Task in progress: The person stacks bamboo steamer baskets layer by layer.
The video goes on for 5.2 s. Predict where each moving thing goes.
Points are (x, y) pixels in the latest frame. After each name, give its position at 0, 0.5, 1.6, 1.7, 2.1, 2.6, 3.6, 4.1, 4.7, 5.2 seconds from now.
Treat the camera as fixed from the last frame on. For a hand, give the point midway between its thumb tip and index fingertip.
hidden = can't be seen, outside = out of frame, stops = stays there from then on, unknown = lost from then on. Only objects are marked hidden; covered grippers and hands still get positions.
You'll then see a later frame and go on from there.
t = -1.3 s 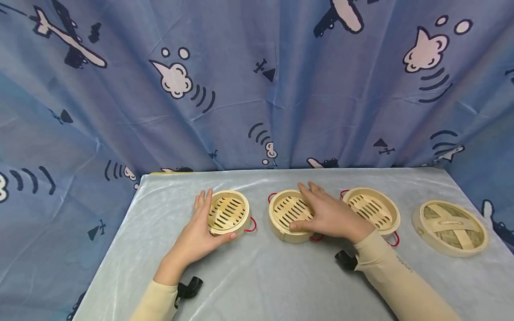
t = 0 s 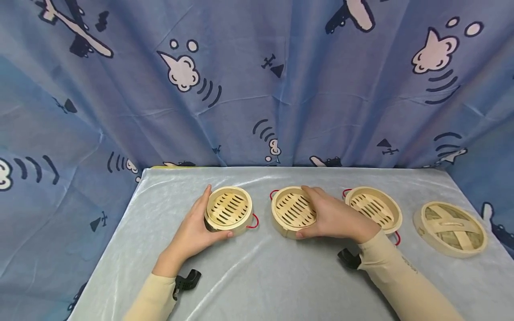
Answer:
bamboo steamer basket with red handles: (295, 210) (290, 207) (253, 197) (250, 197) (243, 198) (235, 198) (225, 200) stops
right hand: (306, 208) (302, 204) (265, 193) (262, 193) (256, 194) (247, 193) (236, 196) unknown

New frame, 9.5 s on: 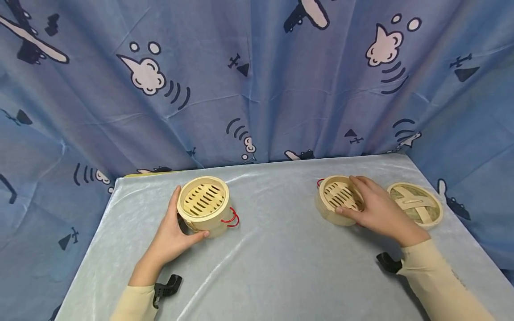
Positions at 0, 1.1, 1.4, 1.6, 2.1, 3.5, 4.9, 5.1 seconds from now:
bamboo steamer basket with red handles: (342, 200) (339, 199) (335, 197) (329, 196) (311, 193) (267, 190) (232, 188) (229, 188)
right hand: (351, 192) (349, 195) (346, 192) (341, 190) (322, 188) (276, 182) (240, 181) (237, 181)

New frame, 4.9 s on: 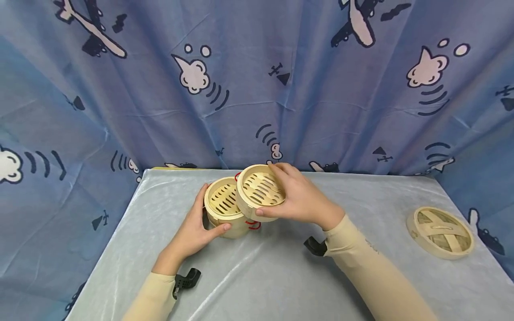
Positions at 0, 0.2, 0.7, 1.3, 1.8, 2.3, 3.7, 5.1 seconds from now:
bamboo steamer basket with red handles: (262, 192) (259, 192) (249, 190) (240, 189) (228, 189) stops
right hand: (271, 185) (269, 185) (259, 183) (249, 182) (238, 184) (236, 184) (293, 170) (373, 197)

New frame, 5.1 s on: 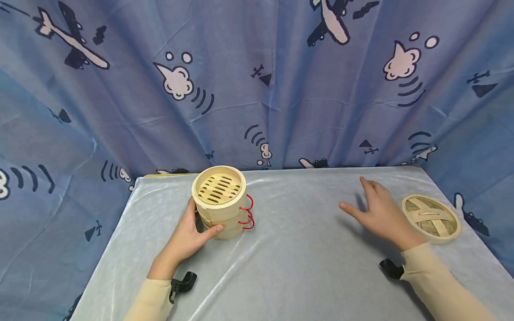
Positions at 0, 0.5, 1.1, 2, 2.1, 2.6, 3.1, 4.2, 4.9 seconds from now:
woven bamboo steamer lid: (430, 218) (430, 218) (430, 218) (431, 217) (430, 217) (428, 216) (424, 214) (381, 209) (355, 206)
right hand: (359, 189) (387, 193) (407, 198) (413, 203) (416, 204) (418, 206) (415, 204) (375, 202) (351, 202)

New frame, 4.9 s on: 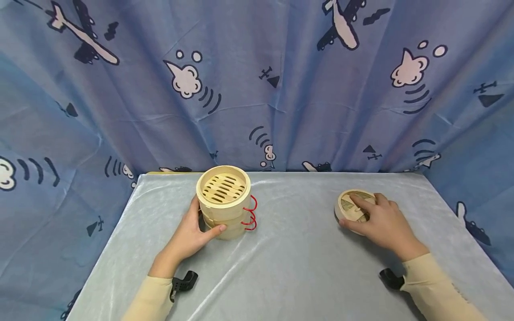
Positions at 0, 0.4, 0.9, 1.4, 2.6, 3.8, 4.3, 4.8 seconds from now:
woven bamboo steamer lid: (359, 210) (350, 207) (342, 204) (333, 202) (305, 190) (276, 175) (263, 176) (246, 177)
right hand: (354, 206) (345, 204) (337, 200) (328, 200) (300, 192) (274, 178) (260, 180) (243, 180)

